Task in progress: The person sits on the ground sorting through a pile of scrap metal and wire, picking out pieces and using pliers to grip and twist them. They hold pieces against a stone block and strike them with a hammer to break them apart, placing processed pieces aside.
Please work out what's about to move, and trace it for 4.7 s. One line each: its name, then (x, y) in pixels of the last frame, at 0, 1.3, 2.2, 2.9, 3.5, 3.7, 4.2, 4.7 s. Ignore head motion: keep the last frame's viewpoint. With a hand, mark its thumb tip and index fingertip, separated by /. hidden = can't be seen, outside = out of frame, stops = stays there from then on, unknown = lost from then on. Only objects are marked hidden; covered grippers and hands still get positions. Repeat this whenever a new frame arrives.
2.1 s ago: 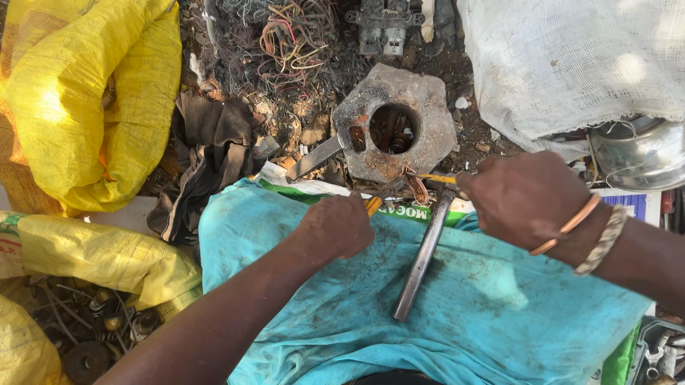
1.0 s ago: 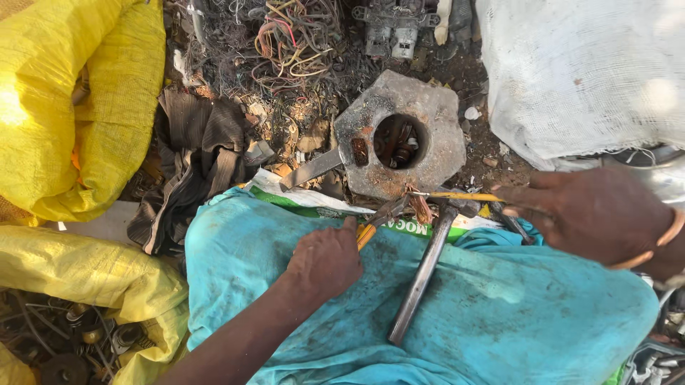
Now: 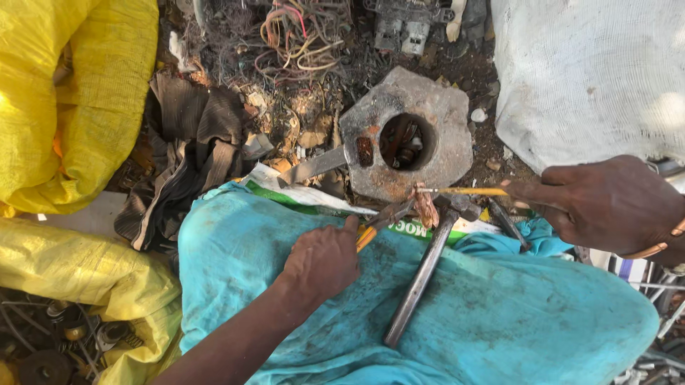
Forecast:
yellow-handled pliers: (374, 227) (372, 207) (370, 206) (372, 210) (349, 193) stops
small yellow hacksaw with green handle: (484, 191) (479, 260) (544, 178) (564, 194) stops
copper wire coil: (426, 207) (421, 188) (420, 187) (425, 188) (402, 146) stops
left hand: (347, 252)/(345, 230) (349, 225)/(345, 206) (350, 229)/(345, 205) (354, 235)/(348, 206) (358, 214)/(334, 193) (359, 215)/(337, 196) (361, 214)/(337, 199) (361, 215)/(335, 202)
right hand: (542, 212)/(507, 185) (481, 276)/(493, 256) (541, 192)/(554, 187) (485, 143)/(483, 126) (477, 151)/(483, 136) (432, 197)/(433, 180) (404, 186)/(414, 178) (397, 184)/(413, 174)

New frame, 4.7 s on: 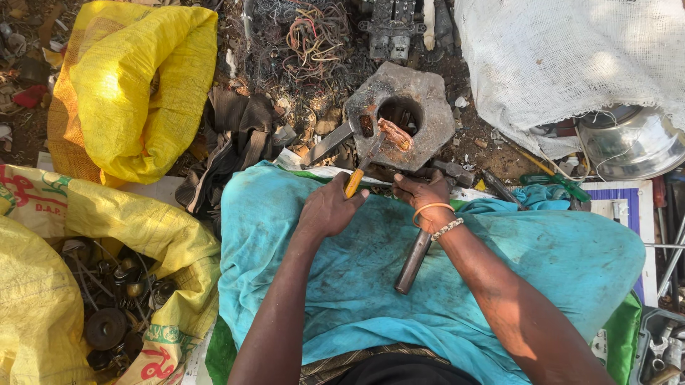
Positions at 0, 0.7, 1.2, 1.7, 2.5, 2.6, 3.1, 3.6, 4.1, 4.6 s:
yellow-handled pliers: (359, 174) (358, 176) (359, 174) (360, 175) (369, 176) (371, 181) (382, 206) (338, 199) (353, 187) (355, 190)
copper wire coil: (395, 134) (395, 135) (396, 136) (396, 137) (417, 136) (423, 146) (441, 164) (413, 183) hidden hidden
small copper scrap bit: hidden hidden (410, 205) (420, 230) hidden hidden hidden hidden hidden hidden
left hand: (366, 191)/(346, 188) (365, 193)/(345, 188) (367, 192)/(346, 190) (368, 193)/(348, 188) (377, 196)/(362, 174) (377, 203)/(364, 179) (374, 228)/(361, 217) (347, 205)/(349, 207) (374, 192)/(373, 199) (376, 191)/(382, 189)
right hand: (397, 171)/(411, 166) (400, 171)/(410, 169) (422, 210)/(414, 199) (437, 243)/(425, 219) (442, 178)/(467, 145) (437, 173)/(459, 140) (441, 169)/(436, 159) (421, 179)/(409, 176) (426, 150)/(420, 138) (371, 175)/(362, 168)

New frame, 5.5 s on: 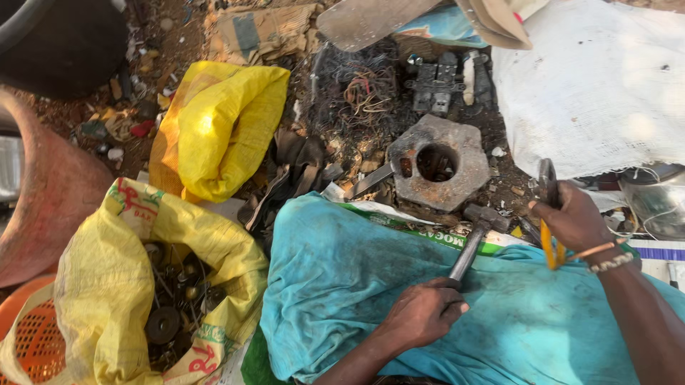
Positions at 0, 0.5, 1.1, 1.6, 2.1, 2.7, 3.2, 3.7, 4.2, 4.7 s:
yellow-handled pliers: (550, 214) (590, 249) (561, 226) stops
small dark spray bottle: (484, 82) (484, 82) (483, 87) (483, 90) (502, 168) (518, 176) (488, 235) hidden hidden hidden
left hand: (464, 310)/(460, 304) (451, 254)/(440, 254) (487, 86)/(491, 78) (475, 108)/(485, 81) (482, 167)/(477, 146) (445, 171)/(443, 160) (379, 190)/(381, 183) (381, 191)/(385, 185) (378, 138)/(367, 121) (367, 116)/(368, 80)
right hand: (531, 205)/(538, 207) (524, 232)/(526, 221) (497, 210)/(502, 198) (494, 202)/(497, 192) (549, 174)/(518, 167) (553, 184)/(535, 178) (499, 234)/(490, 226) outside/(674, 149) (546, 217)/(548, 209) (567, 211)/(573, 208)

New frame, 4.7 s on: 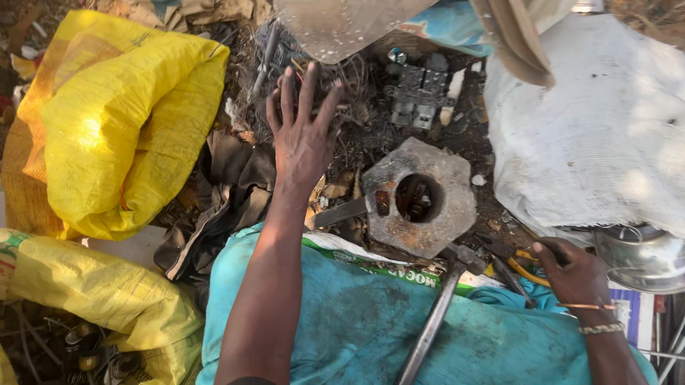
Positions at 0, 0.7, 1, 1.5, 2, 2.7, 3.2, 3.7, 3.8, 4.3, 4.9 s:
tangled bundle of wires: (310, 80) (268, 56) (272, 55) (257, 50) (255, 60) (257, 59) (259, 56) (263, 58) (262, 54) (260, 57) (269, 62)
left hand: (335, 126)/(340, 83) (282, 95)/(234, 50) (286, 97)/(239, 48) (274, 98)/(223, 46) (263, 94)/(209, 49) (262, 91)/(209, 49) (266, 92)/(214, 48) (268, 95)/(216, 50) (267, 95)/(216, 51) (273, 92)/(221, 48) (284, 109)/(243, 52)
right hand: (535, 248)/(539, 242) (539, 250)/(543, 246) (527, 215)/(533, 212) (327, 129)/(333, 114) (315, 229)/(317, 218) (378, 143)/(380, 128) (397, 141)/(401, 137) (226, 277)/(232, 261) (281, 179)/(286, 171) (368, 129)/(370, 115) (391, 161)/(383, 148)

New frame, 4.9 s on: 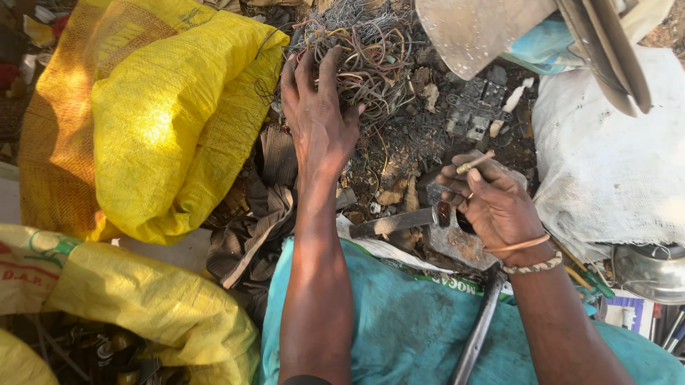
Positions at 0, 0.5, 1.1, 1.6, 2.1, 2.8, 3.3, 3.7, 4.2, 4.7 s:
tangled bundle of wires: (355, 62) (355, 77) (355, 95) stops
thin metal stem piece: (475, 163) (508, 211) (537, 253) (538, 297) (537, 338) (508, 288) (470, 273) hidden hidden hidden
left hand: (358, 111)/(333, 49) (225, 362)/(214, 338) outside outside (559, 348)/(566, 322) (484, 280)/(487, 255) (440, 231)/(436, 215) (455, 224)/(442, 208) (441, 216)/(427, 201) (451, 215)/(443, 209)
right hand: (472, 174)/(457, 160) (526, 253)/(509, 232) (549, 243)/(530, 231) (531, 305)/(525, 276) (519, 351)/(511, 328) (513, 306)/(513, 293) (467, 279)/(470, 270) (496, 285)/(489, 268) (442, 219)/(430, 223) (476, 247)/(466, 246)

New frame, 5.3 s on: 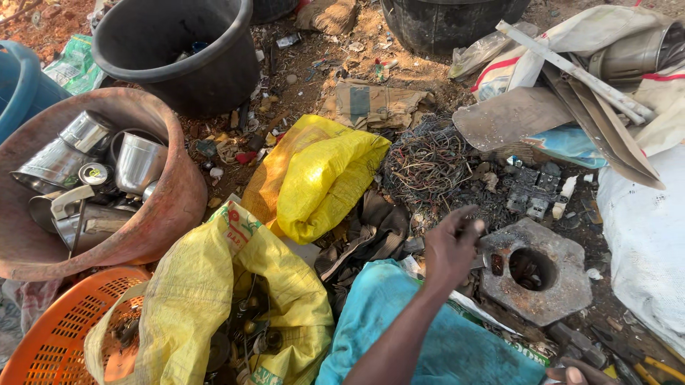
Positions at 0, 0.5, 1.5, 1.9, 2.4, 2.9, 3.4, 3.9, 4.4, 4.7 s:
small ribbed brass valve: hidden hidden hidden hidden (487, 203) (480, 214) (478, 215) (484, 234) (484, 226) (545, 236)
left hand: (474, 228)/(467, 208) (467, 240)/(442, 193) (451, 214)/(443, 209) (457, 218)/(450, 213) (460, 216)/(453, 211) (472, 217)/(471, 208) (470, 217)/(473, 210) stops
right hand: (559, 337)/(551, 335) (544, 354)/(543, 353) (477, 199)/(480, 188) (478, 203)/(482, 186) (489, 208)/(494, 197) (486, 223)/(491, 207) (493, 211)/(486, 214) (497, 217)/(489, 216) (493, 220)/(493, 216) (545, 225)/(552, 224)

